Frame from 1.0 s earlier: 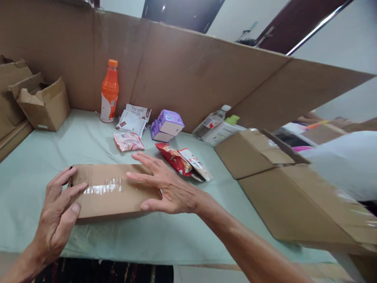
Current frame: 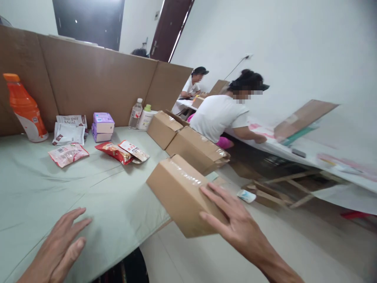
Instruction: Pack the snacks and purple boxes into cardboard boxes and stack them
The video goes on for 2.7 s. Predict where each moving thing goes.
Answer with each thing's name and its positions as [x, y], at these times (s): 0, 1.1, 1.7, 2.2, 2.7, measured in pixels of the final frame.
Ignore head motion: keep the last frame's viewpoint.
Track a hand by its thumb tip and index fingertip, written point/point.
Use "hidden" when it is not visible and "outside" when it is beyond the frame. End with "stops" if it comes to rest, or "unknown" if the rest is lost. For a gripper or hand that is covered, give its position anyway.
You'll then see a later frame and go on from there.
taped cardboard box: [184, 195] [151, 131] [147, 141] stops
red snack bag: [114, 152] [114, 152] [104, 165] [108, 172] [108, 172]
orange and silver snack pouch: [134, 150] [134, 150] [134, 150] [120, 151] [94, 178]
right hand: [204, 208]/[198, 187] [153, 128]/[154, 128] [125, 180]/[114, 169] [130, 153]/[128, 153] [107, 185]/[106, 178]

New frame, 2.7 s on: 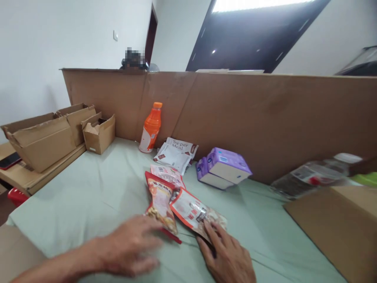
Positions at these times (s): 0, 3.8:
taped cardboard box: [100, 134] [107, 198]
orange and silver snack pouch: [194, 214] outside
left hand: [161, 266]/[162, 248] [64, 239]/[77, 238]
right hand: [203, 234]/[203, 222] [153, 227]/[146, 237]

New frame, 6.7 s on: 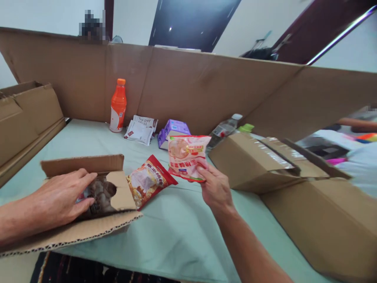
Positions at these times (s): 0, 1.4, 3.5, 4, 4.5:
taped cardboard box: hidden [88, 223] [99, 237] outside [343, 222]
pink snack bag: [187, 158] [92, 192] hidden hidden hidden
right hand: [195, 167]/[192, 161] [118, 189]/[114, 202] outside/[117, 255] outside/[320, 273] [329, 232]/[360, 226]

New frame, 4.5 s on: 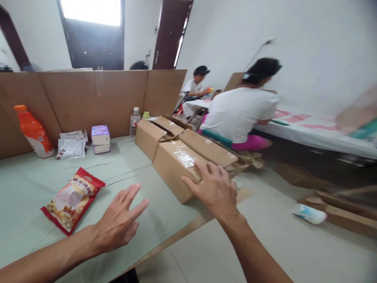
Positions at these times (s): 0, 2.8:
taped cardboard box: [180, 167] [42, 221]
purple tissue pack: [100, 134] [75, 138]
left hand: [130, 220]/[147, 201] outside
right hand: [186, 175]/[194, 164] [89, 130]/[90, 132]

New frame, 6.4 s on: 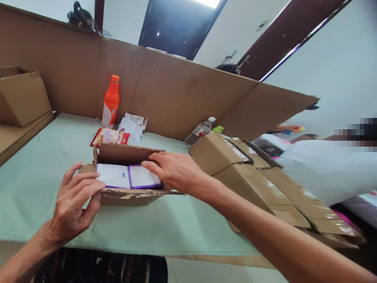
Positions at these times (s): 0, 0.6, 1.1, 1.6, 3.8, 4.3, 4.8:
taped cardboard box: [128, 177] [131, 176] [131, 173] [151, 175] [197, 148] stops
open cardboard box: [22, 97] [22, 97] [22, 97] hidden hidden hidden [104, 174]
red snack bag: [110, 138] [110, 138] [110, 138] [110, 138] [110, 138] [149, 170] [160, 177]
purple tissue pack: [151, 169] [142, 170] hidden hidden hidden hidden hidden
left hand: [95, 191]/[106, 188] [106, 180]/[106, 161] [105, 176]/[115, 165] [133, 172]/[149, 162] unknown

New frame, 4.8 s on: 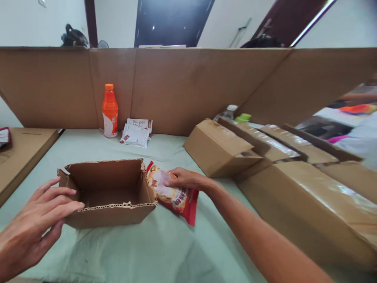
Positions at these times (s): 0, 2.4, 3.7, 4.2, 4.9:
open cardboard box: [109, 193] hidden hidden hidden [114, 205]
red snack bag: [172, 192] [120, 201] stops
white snack pouches: [135, 134] [136, 143] [160, 163] [158, 159] [184, 127]
right hand: [162, 185]/[166, 187] [135, 137]/[136, 132] [152, 158]/[152, 154] [146, 152]/[146, 148] [188, 124]/[192, 119]

